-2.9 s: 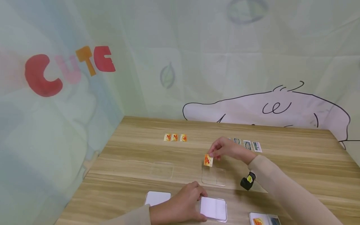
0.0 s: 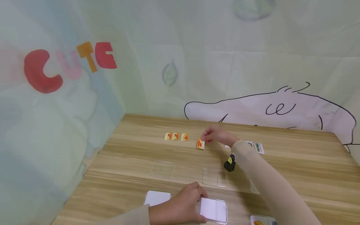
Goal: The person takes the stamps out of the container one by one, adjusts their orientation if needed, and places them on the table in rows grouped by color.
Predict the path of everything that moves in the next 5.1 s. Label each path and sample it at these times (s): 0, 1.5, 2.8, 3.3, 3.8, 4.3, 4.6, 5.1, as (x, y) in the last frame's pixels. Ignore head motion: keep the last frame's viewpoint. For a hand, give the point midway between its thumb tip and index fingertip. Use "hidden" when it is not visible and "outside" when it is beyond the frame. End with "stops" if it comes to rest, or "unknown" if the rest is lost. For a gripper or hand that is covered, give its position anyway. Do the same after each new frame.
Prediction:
orange and yellow stamp: (200, 144) (193, 138) stops
left hand: (200, 209) (200, 209) (200, 208) (200, 209) (200, 209) (200, 209) (201, 208) (208, 207)
right hand: (195, 139) (188, 134) (188, 134) (188, 134) (187, 133) (188, 133) stops

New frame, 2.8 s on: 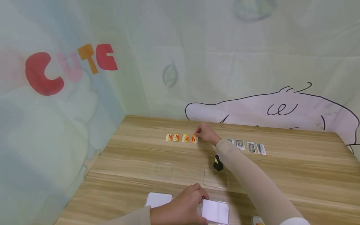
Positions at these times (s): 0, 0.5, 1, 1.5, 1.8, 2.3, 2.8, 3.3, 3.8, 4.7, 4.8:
left hand: (202, 210) (201, 211) (202, 211) (202, 211) (203, 210) (210, 209) (218, 215) (227, 223) (232, 223) (243, 222) (244, 222)
right hand: (189, 135) (189, 135) (188, 134) (189, 134) (190, 133) (192, 133) (195, 135) (200, 140) (208, 147) (231, 161) (233, 162)

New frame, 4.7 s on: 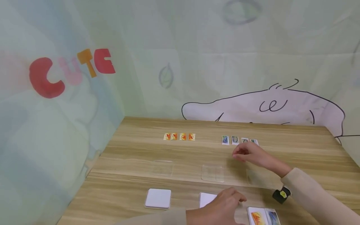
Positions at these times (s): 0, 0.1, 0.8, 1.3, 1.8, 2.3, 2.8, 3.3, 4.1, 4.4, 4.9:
left hand: (238, 212) (239, 212) (243, 213) (247, 214) (249, 215) (251, 216) (250, 216) stops
right hand: (226, 155) (228, 156) (245, 166) (257, 177) (261, 185) (263, 194) (262, 198) (261, 200) (262, 205) stops

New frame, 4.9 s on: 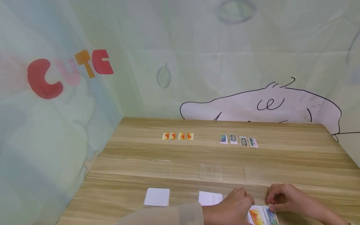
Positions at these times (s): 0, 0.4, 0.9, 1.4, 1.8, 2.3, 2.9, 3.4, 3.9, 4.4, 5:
right hand: (260, 205) (261, 206) (260, 206) (260, 206) (260, 205) (260, 204) (261, 204) (262, 204) (264, 202) stops

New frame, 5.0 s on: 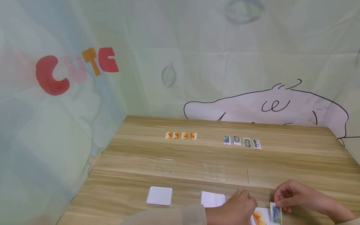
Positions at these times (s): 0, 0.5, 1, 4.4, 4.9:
blue landscape stamp: (276, 213) (277, 211) (278, 206) (282, 165) (282, 163)
left hand: (247, 217) (247, 217) (247, 217) (243, 211) (243, 210)
right hand: (269, 203) (270, 199) (271, 196) (275, 159) (276, 156)

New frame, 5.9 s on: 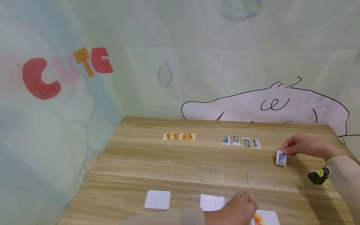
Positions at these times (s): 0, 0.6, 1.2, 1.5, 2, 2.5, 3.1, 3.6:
blue landscape stamp: (281, 158) (279, 154) (276, 151) (273, 149) (272, 148) (271, 147) stops
right hand: (274, 151) (272, 148) (269, 145) (266, 144) (266, 142) (264, 142) (263, 141) (261, 140)

